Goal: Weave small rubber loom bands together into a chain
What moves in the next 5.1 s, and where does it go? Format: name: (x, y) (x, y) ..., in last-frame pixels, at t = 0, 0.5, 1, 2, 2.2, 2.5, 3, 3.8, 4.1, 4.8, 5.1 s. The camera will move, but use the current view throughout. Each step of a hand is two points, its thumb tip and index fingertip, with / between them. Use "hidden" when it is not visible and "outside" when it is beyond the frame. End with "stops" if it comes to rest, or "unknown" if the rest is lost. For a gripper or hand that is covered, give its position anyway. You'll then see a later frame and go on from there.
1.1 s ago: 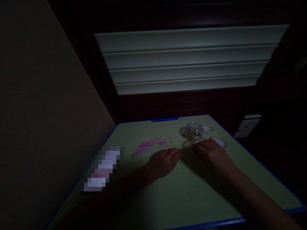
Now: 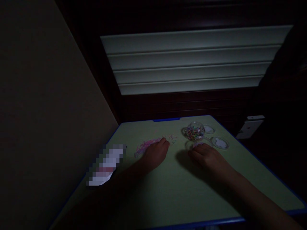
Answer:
left hand: (166, 148)/(167, 148) (162, 149)/(164, 149) (161, 149)/(164, 147) (173, 151)/(174, 151) (173, 151)/(174, 151) (174, 152)/(174, 152) (175, 154)/(175, 154) (177, 156)/(176, 156) (177, 157)/(176, 158) stops
right hand: (193, 156)/(191, 157) (193, 157)/(191, 159) (193, 158)/(191, 159) (193, 153)/(191, 156) (193, 153)/(190, 155) (191, 154)/(188, 154) (187, 157)/(186, 157) (187, 157)/(185, 154) (188, 156)/(186, 157) (190, 156)/(188, 158) (191, 154)/(189, 155)

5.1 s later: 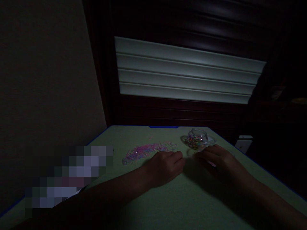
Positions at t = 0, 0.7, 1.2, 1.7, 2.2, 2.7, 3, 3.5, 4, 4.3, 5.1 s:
left hand: (182, 165)/(180, 166) (181, 165)/(179, 167) (181, 166)/(178, 167) (180, 165)/(178, 167) (181, 165)/(178, 166) (179, 164)/(177, 164) (177, 160)/(175, 162) (160, 154)/(165, 155) (160, 154)/(165, 153) (165, 154)/(167, 155) (165, 155)/(168, 156)
right hand: (200, 159)/(196, 161) (210, 149)/(206, 149) (217, 147)/(214, 148) (217, 148)/(215, 150) (215, 149)/(211, 149) (204, 158)/(199, 156) (200, 164)/(195, 165) (200, 166)/(198, 170) stops

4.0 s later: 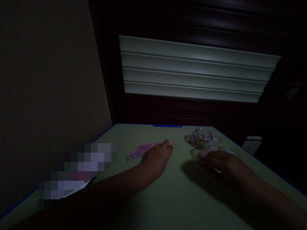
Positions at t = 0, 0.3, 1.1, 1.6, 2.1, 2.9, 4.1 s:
small rubber loom band: hidden hidden hidden hidden (183, 153) hidden (194, 162)
left hand: (164, 152)/(169, 152) (168, 153)/(171, 154) (169, 154)/(172, 154) (174, 154)/(174, 155) (178, 156)/(177, 157) (178, 155)/(177, 157) (185, 169)/(188, 167)

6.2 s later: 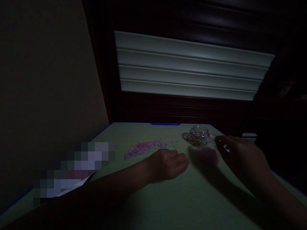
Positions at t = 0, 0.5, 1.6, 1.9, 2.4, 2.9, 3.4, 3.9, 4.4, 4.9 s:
left hand: (181, 164)/(183, 164) (181, 164)/(182, 164) (175, 154)/(173, 156) (173, 154)/(172, 154) (174, 152)/(174, 154) (174, 152)/(173, 154) (174, 152)/(173, 154) (174, 150)/(175, 154) (172, 150)/(172, 153) (177, 154)/(176, 156)
right hand: (220, 144)/(216, 142) (220, 146)/(216, 147) (215, 146)/(212, 146) (213, 150)/(211, 149) (210, 151)/(206, 154) (206, 154)/(205, 157) (206, 155)/(205, 159) (205, 156)/(204, 161) (204, 157)/(203, 161) (204, 157)/(199, 156)

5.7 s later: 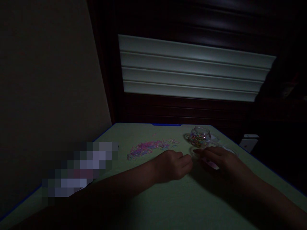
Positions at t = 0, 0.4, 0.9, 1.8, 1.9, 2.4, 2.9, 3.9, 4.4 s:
left hand: (186, 165)/(187, 165) (189, 171)/(189, 170) (188, 170)/(189, 169) (192, 167)/(189, 161) (191, 166)/(189, 162) (186, 161)/(187, 161) stops
right hand: (203, 161)/(193, 153) (203, 162)/(194, 155) (202, 162)/(200, 165) (203, 162)/(198, 163) (203, 163)/(198, 164) (204, 163)/(195, 160) (203, 163)/(198, 164) (208, 159)/(205, 159) (217, 147)/(214, 147)

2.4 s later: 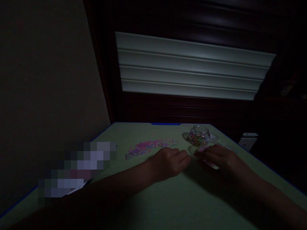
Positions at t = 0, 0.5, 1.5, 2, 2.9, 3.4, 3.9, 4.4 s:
left hand: (185, 161)/(186, 161) (185, 161)/(185, 161) (184, 161)/(185, 161) (184, 162)/(185, 161) (185, 162)/(184, 162) (185, 161)/(183, 161) (185, 158)/(181, 159) (177, 152)/(175, 155)
right hand: (203, 162)/(194, 159) (202, 162)/(198, 163) (207, 158)/(204, 158) (216, 146)/(214, 146) (216, 147)/(211, 146) (214, 147)/(211, 148) (206, 157)/(203, 158) (204, 161)/(202, 165)

